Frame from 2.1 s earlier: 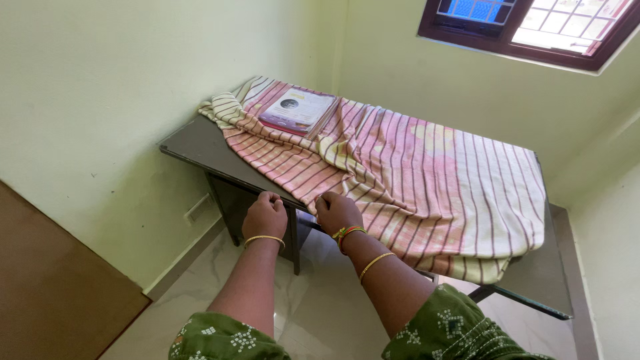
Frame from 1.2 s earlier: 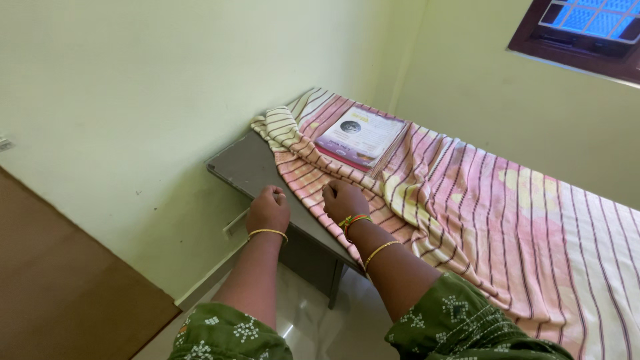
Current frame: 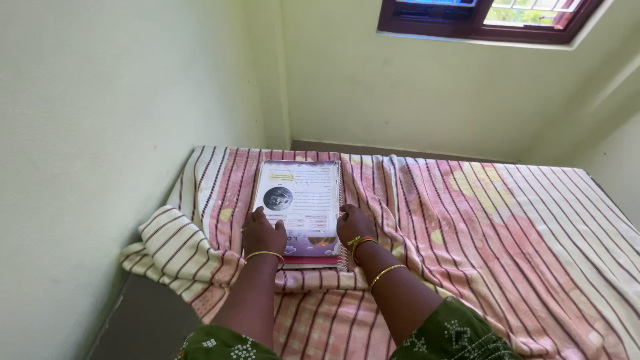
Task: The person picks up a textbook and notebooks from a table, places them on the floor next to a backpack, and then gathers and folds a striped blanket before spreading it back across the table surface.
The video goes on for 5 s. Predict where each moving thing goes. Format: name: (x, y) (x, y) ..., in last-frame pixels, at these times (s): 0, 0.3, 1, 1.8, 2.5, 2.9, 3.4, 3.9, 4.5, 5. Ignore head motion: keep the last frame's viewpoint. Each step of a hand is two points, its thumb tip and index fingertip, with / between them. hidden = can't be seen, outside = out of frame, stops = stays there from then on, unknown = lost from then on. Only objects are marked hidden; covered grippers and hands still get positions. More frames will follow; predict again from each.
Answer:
purple and white Our World textbook: (298, 205) (309, 210) (322, 224) (343, 229) (559, 354) outside outside hidden hidden hidden
left hand: (279, 222)/(259, 207) (284, 227)/(270, 221) (282, 228)/(269, 228) (369, 206)/(375, 181) outside/(603, 327) outside outside outside unknown
right hand: (343, 215)/(343, 209) (341, 235)/(353, 229) (350, 245)/(364, 240) (375, 228)/(384, 212) outside outside outside unknown

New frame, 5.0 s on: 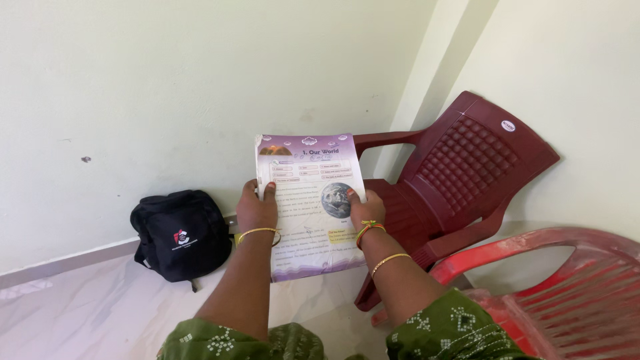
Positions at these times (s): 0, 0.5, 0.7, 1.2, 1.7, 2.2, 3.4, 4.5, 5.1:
purple and white Our World textbook: (312, 205) (313, 167) (312, 155) (316, 145) (315, 155) (313, 187) (316, 198) (303, 197) (299, 203)
stack of books with red illustrated cover: (295, 254) (295, 254) (295, 254) (295, 254) (295, 254) (295, 254) (295, 254) (291, 197) (271, 215)
left hand: (273, 184)/(258, 183) (278, 158)/(267, 159) (282, 151)/(272, 153) (285, 152)/(278, 154) (286, 173)/(280, 174) (295, 206)/(289, 208) (307, 214)/(295, 221) (283, 210)/(276, 223) (280, 214)/(273, 227)
right hand: (350, 191)/(353, 196) (347, 164)/(351, 170) (345, 160)/(348, 166) (342, 155)/(343, 161) (333, 170)/(334, 176) (332, 197)/(333, 202) (326, 211)/(330, 213) (311, 205)/(309, 212) (307, 213)/(306, 221)

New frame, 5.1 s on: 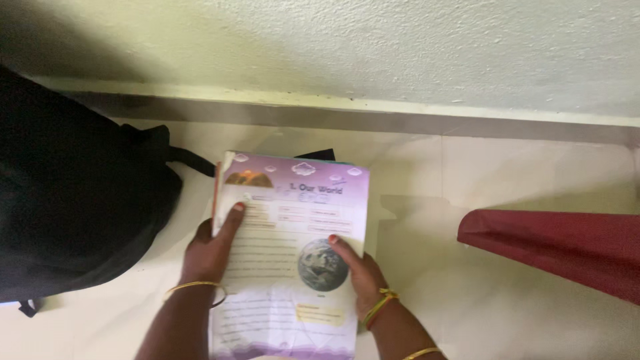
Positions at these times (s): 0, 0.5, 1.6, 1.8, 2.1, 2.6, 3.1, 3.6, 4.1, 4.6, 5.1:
purple and white Our World textbook: (290, 260) (366, 244) (349, 270) (349, 270) (349, 270) (349, 270) (349, 270) hidden hidden hidden hidden
stack of books with red illustrated cover: (217, 190) (292, 182) hidden hidden hidden outside outside hidden hidden hidden hidden
left hand: (241, 209)/(224, 218) (320, 197)/(295, 203) (339, 204)/(322, 155) (324, 210)/(295, 148) (211, 236)/(82, 39) unknown
right hand: (333, 239)/(325, 238) (401, 226)/(390, 230) (355, 232)/(377, 203) (355, 236)/(376, 213) unknown

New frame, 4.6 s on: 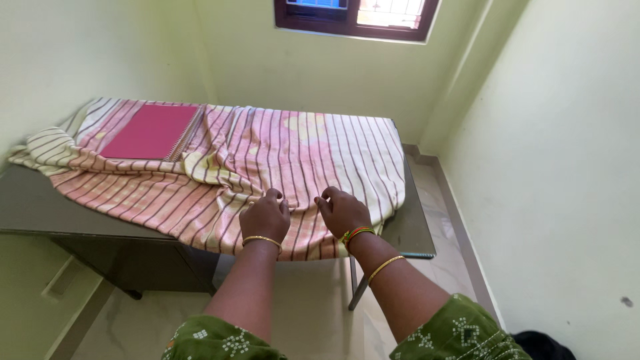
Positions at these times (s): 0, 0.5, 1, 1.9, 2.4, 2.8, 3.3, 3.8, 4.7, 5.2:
pink spiral notebook: (152, 131) (152, 131) (152, 131) (152, 131) (152, 131) (164, 125) (165, 123) (159, 116) (226, 120) (337, 168)
left hand: (285, 203)/(277, 199) (210, 183)/(199, 179) (107, 164)/(96, 162) (83, 124)/(69, 121) (118, 118)/(99, 109) (138, 135)/(122, 128) (139, 128)/(131, 127) (164, 98)/(176, 87) (225, 91)/(228, 91) (318, 134)/(323, 142)
right hand: (317, 199)/(325, 203) (239, 169)/(248, 171) (136, 151)/(148, 149) (145, 106)/(145, 106) (187, 122)/(188, 120) (190, 142)/(203, 139) (182, 134)/(199, 126) (186, 126)/(197, 114) (254, 132)/(268, 143) (332, 201)/(363, 207)

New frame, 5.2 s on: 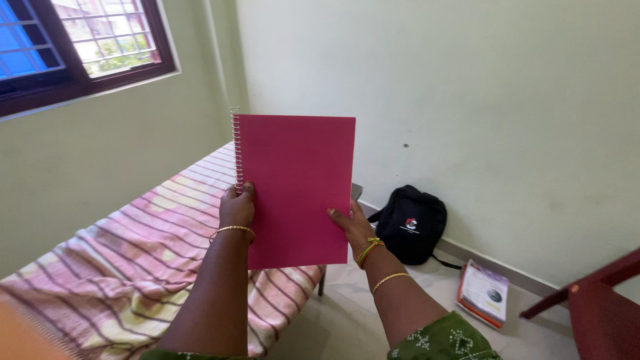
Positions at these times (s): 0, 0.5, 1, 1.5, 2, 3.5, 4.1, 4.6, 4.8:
pink spiral notebook: (295, 190) (428, 227) (484, 228) (501, 228) (556, 228) (570, 268) (542, 301) (535, 307) (540, 305)
left hand: (249, 181)/(250, 186) (390, 205)/(382, 206) (449, 197)/(441, 196) (468, 198)/(460, 197) (517, 199)/(506, 198) (535, 256)/(524, 253) (515, 291)/(507, 287) (511, 305)/(499, 291) (517, 304)/(506, 289)
right hand: (329, 209)/(337, 196) (467, 242)/(467, 238) (527, 253)/(535, 256) (547, 255)/(553, 259) (601, 254)/(610, 258) (596, 291)/(593, 294) (560, 327)/(558, 329) (553, 340)/(561, 338) (556, 336)/(564, 335)

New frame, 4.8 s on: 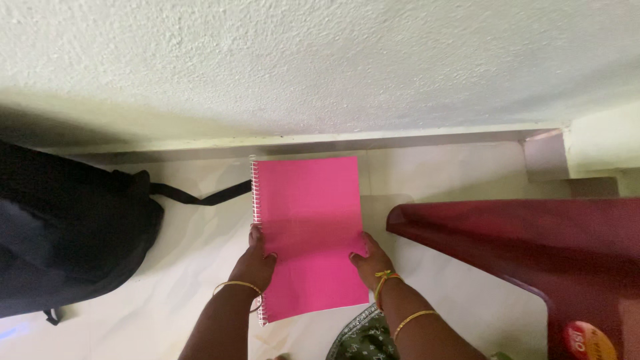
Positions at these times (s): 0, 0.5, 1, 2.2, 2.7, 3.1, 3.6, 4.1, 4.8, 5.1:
pink spiral notebook: (309, 237) (278, 247) (278, 247) hidden hidden hidden hidden hidden hidden hidden
left hand: (274, 253)/(253, 219) (258, 241)/(254, 218) unknown
right hand: (350, 255)/(364, 232) (338, 252)/(340, 242) (300, 192)/(281, 190) unknown

